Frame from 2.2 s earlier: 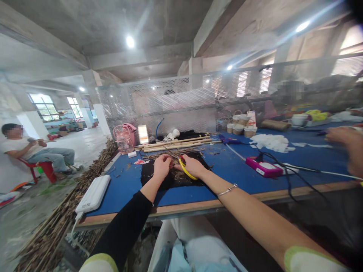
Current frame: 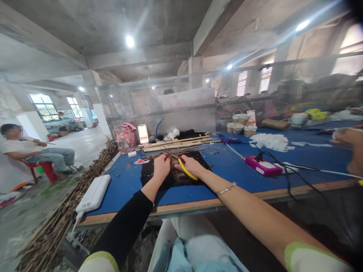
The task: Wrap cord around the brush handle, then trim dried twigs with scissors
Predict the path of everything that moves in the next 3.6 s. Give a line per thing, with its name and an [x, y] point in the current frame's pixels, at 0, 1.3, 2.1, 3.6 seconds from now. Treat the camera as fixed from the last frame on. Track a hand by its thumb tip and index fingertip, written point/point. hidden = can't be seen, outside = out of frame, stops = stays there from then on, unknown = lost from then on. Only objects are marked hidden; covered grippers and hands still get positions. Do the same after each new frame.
yellow and red scissors: [180, 161] [189, 152] [197, 145] [185, 155]
thin dried twig: hidden hidden [163, 154] [175, 167]
left hand: [170, 157]/[173, 159] [160, 155]/[160, 156] [163, 161]/[165, 161] [178, 162]/[178, 162]
right hand: [175, 167]/[181, 164] [189, 154]/[189, 149] [191, 145]/[197, 151] [180, 159]/[183, 159]

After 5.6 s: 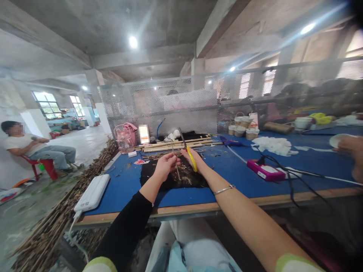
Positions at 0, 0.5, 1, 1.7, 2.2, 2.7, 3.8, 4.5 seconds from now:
yellow and red scissors: [188, 150] [181, 156] [181, 157] [180, 157] stops
thin dried twig: [176, 164] [175, 164] [175, 161] [175, 159] [174, 158] stops
right hand: [180, 152]/[182, 154] [174, 162]/[175, 158] [175, 160]/[176, 161] [174, 159]/[178, 163] [174, 162]/[177, 157] [173, 163]/[177, 157] [173, 162]/[179, 162] [172, 165]/[177, 158]

